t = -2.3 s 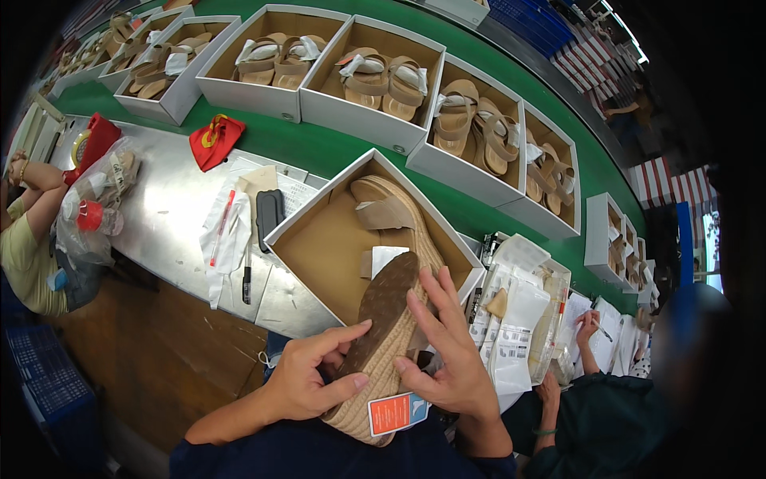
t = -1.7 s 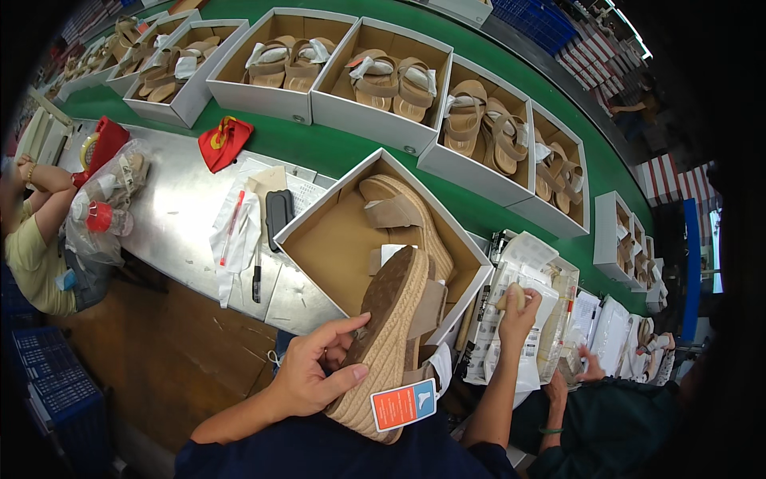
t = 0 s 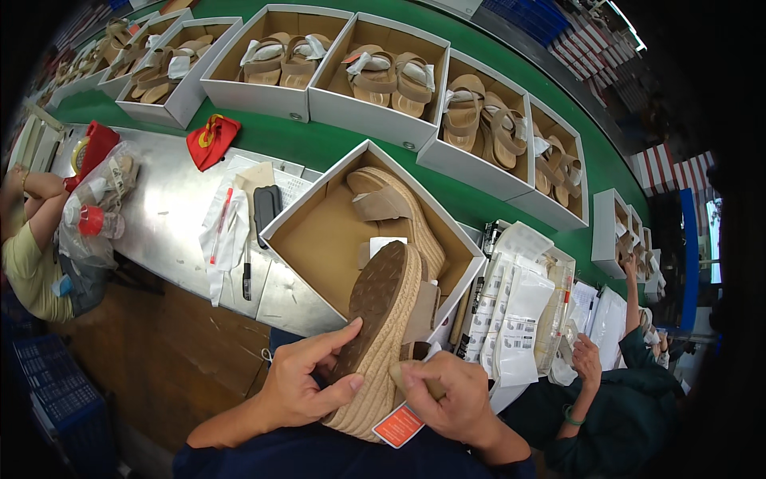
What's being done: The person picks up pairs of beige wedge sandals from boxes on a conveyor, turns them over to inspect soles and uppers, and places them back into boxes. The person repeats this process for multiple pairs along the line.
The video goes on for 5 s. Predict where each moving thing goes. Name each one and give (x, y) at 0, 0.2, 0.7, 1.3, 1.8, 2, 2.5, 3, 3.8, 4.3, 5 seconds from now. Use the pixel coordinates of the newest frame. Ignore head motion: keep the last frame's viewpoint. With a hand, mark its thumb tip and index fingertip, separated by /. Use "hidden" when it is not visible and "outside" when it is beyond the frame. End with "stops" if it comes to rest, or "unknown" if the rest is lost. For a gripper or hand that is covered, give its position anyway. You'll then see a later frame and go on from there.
beige wedge sandal with orange tag: (381, 339) (383, 338) (377, 334) (387, 236) (325, 257) (340, 251) (531, 39) (517, 30) (501, 19) stops
beige wedge sandal: (396, 213) (396, 213) (396, 213) (396, 213) (396, 213) (401, 199) (553, 27) (525, 24) (528, 23) hidden hidden
open white shoebox: (365, 239) (365, 239) (365, 239) (365, 239) (361, 241) (378, 226) (530, 41) (516, 32) (501, 25) stops
tan rubber cleaning block: (413, 377) (418, 372) (415, 365) (499, 287) (482, 300) stops
beige wedge sandal with orange tag: (545, 165) (545, 165) (545, 165) (545, 165) (545, 165) (545, 165) (545, 165) (545, 165) (577, 116) (538, 160) (304, 250)
beige wedge sandal: (565, 172) (565, 172) (565, 172) (565, 172) (565, 172) (565, 172) (565, 172) (565, 172) (567, 165) (580, 178) (348, 249)
left hand: (360, 382)/(356, 321) (360, 380)/(357, 319) (356, 376)/(353, 316) (308, 288)/(329, 214) (309, 278)/(325, 263) (290, 264)/(285, 249) (358, 262)/(360, 244) (347, 280)/(346, 261) (343, 262)/(344, 248) (337, 261)/(338, 241) (281, 271)/(261, 240)
right hand: (406, 371)/(411, 364) (408, 365)/(414, 360) (401, 363)/(406, 352) (501, 290)/(510, 277) (404, 312)/(420, 292) (427, 309)/(433, 291) (579, 102)/(570, 102) (522, 38)/(519, 47) (554, 175)/(559, 177) (549, 206)/(550, 215) (375, 274)/(380, 254)

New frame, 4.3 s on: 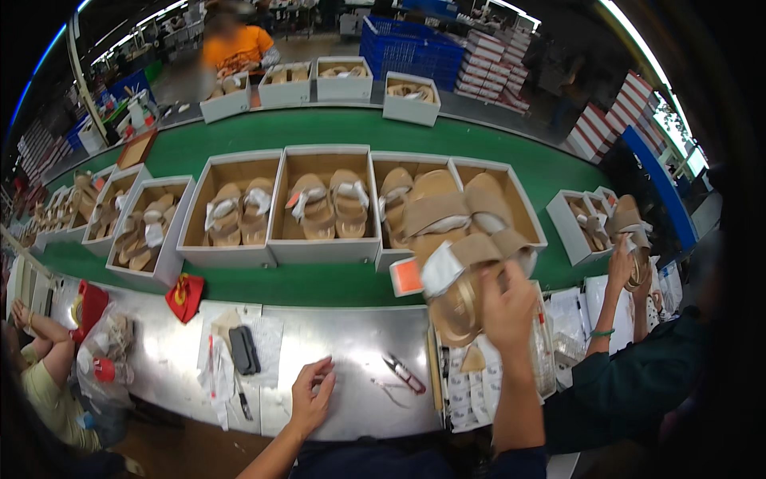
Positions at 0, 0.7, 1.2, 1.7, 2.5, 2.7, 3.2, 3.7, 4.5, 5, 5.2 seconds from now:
beige wedge sandal with orange tag: (443, 257) (293, 378) (293, 376) (288, 376) (294, 371) (276, 366) (293, 383) (284, 390) (266, 409) (258, 370) (232, 339)
beige wedge sandal: (497, 239) (335, 367) (339, 367) (357, 369) (355, 362) (359, 357) (369, 376) (372, 381) (377, 410) (341, 370) (365, 334)
left hand: (332, 378)/(328, 361) (288, 398)/(264, 376) (289, 422)/(270, 393) (275, 408)/(290, 392) (292, 418)/(285, 389) (279, 419)/(270, 388) (302, 440)/(287, 402) (280, 447)/(277, 405) (232, 422)/(256, 393) (264, 418)/(236, 356) (256, 390)/(196, 348)
right hand: (485, 272)/(490, 276) (364, 380)/(365, 362) (376, 395)/(378, 370) (385, 390)/(360, 383) (369, 409)/(380, 367) (383, 408)/(398, 359) (362, 434)/(372, 394) (385, 433)/(380, 414) (404, 405)/(386, 389) (378, 413)/(386, 351) (384, 391)/(420, 343)

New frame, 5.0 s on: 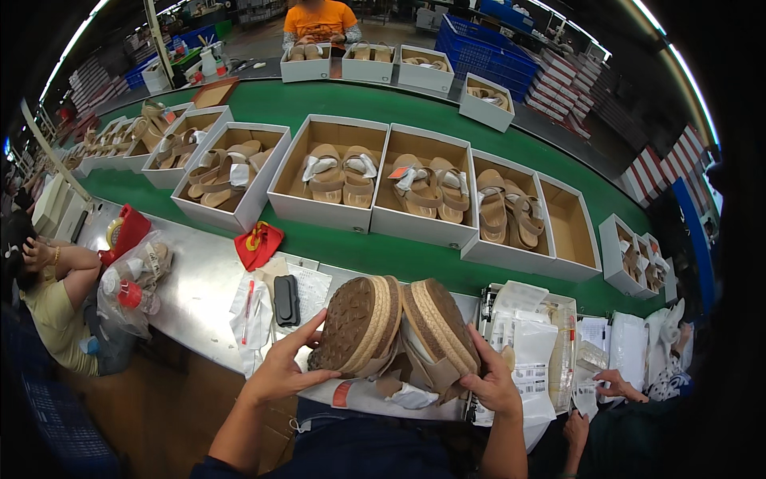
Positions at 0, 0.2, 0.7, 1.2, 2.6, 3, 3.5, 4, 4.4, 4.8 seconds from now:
tan rubber cleaning block: (507, 357) (507, 357) (507, 357) (507, 357) (507, 357) (494, 359) (487, 350) (433, 399) (437, 389) (442, 312)
beige wedge sandal with orange tag: (359, 326) (335, 292) (359, 295) (347, 293) (321, 321) stops
beige wedge sandal: (437, 335) (467, 305) (444, 284) (416, 289) (406, 331) (402, 299) (390, 386) (388, 393) (399, 397) (385, 393)
left hand: (336, 378)/(322, 311) (336, 348)/(278, 297) (333, 317)/(356, 300) (328, 321)/(356, 307) (297, 365)/(279, 336) (402, 333)/(386, 274) (404, 380)/(389, 324) (407, 406)/(391, 334) (408, 426)/(397, 345) (392, 392)/(369, 316)
right hand: (456, 381)/(466, 327) (463, 362)/(497, 324) (464, 326)/(438, 303) (433, 325)/(404, 309) (433, 346)/(392, 337) (478, 366)/(482, 349) (484, 363)/(500, 344) (423, 401)/(459, 382) (423, 388)/(450, 356) (447, 314)/(461, 284)

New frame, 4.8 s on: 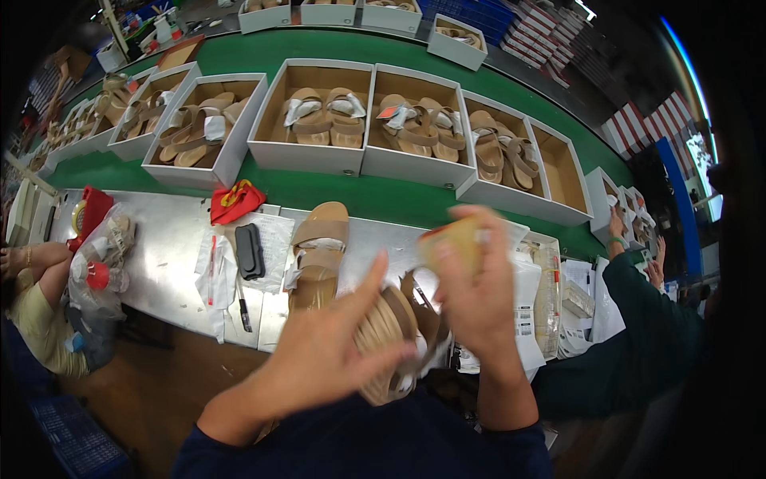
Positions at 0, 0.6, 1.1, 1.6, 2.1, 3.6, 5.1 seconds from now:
tan rubber cleaning block: (452, 245) (477, 300) stops
beige wedge sandal with orange tag: (317, 261) (317, 261) (317, 261) (308, 261) (473, 248) (244, 344) (245, 321)
beige wedge sandal: (393, 341) (345, 256) (370, 268) (367, 254) (402, 243) (358, 355) (330, 319)
left hand: (400, 340)/(367, 255) (308, 236)/(284, 210) (341, 345)/(329, 324) (289, 297)/(301, 279) (325, 301)/(323, 292) (262, 326)/(292, 304) (269, 311)/(300, 293)
right hand: (454, 249)/(467, 216) (452, 307)/(468, 286) (393, 290)/(391, 277) (344, 285)/(357, 272) (469, 304)/(459, 288) (396, 458)/(353, 390) (396, 399)/(391, 379)

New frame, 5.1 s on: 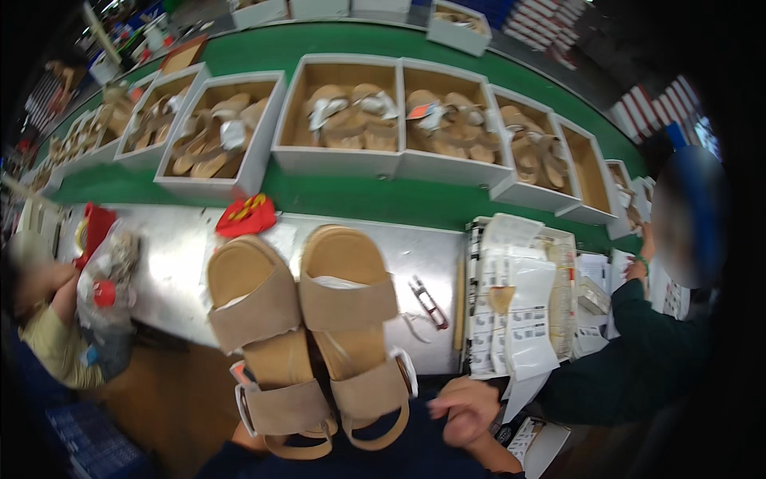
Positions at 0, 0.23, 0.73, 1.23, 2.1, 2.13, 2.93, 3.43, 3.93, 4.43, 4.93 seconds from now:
beige wedge sandal with orange tag: (266, 341) (377, 217) (599, 151) (591, 179) stops
beige wedge sandal: (353, 329) (366, 297) (628, 169) (602, 184) stops
beige wedge sandal with orange tag: (523, 146) (523, 146) (523, 146) (518, 139) (301, 300) (298, 304) (307, 300) (308, 290) (322, 296) (320, 325) (326, 340)
beige wedge sandal: (551, 159) (551, 159) (551, 159) (542, 142) (352, 281) (347, 287) (360, 294) (373, 284) (403, 295) (404, 325) (412, 334)
left hand: (291, 332)/(321, 309) (333, 306)/(368, 281) (345, 294)/(341, 281) (349, 298)/(345, 280) (299, 325)/(290, 297) (296, 330)/(285, 303) (288, 361)/(270, 316) (315, 338)/(294, 306) (320, 356)/(287, 304) (307, 364)/(308, 339) (317, 372)/(322, 341)
right hand: (430, 412)/(424, 391) (409, 358)/(426, 326) (619, 163)/(626, 169) (532, 151)/(534, 151) (335, 319)/(339, 306) (327, 334)/(330, 320) (392, 337)/(403, 300) (377, 327)/(389, 291) (400, 361)/(437, 304) (419, 377)/(413, 342) (411, 375)/(396, 346)

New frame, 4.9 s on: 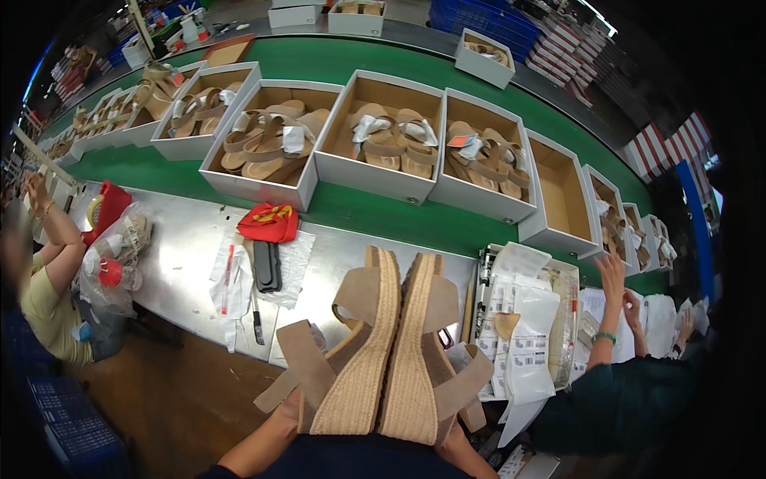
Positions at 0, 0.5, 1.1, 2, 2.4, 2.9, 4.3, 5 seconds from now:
beige wedge sandal with orange tag: (347, 347) (350, 322) (352, 325) (347, 318) (336, 302) (338, 294) (344, 317) (355, 291)
beige wedge sandal: (429, 351) (417, 329) (423, 334) (410, 329) (387, 327) (408, 307) (399, 321) (436, 305)
left hand: (335, 377)/(341, 348) (350, 367)/(319, 317) (346, 369)/(320, 322) (337, 356)/(319, 312) (312, 334)/(311, 296) (325, 345)/(305, 284) (343, 359)/(321, 314) (343, 358)/(315, 286)
right hand: (424, 389)/(410, 362) (410, 373)/(444, 334) (410, 378)/(448, 339) (403, 374)/(427, 337) (358, 392)/(363, 364) (374, 368)/(387, 338) (386, 372)/(392, 345) (416, 376)/(449, 320)

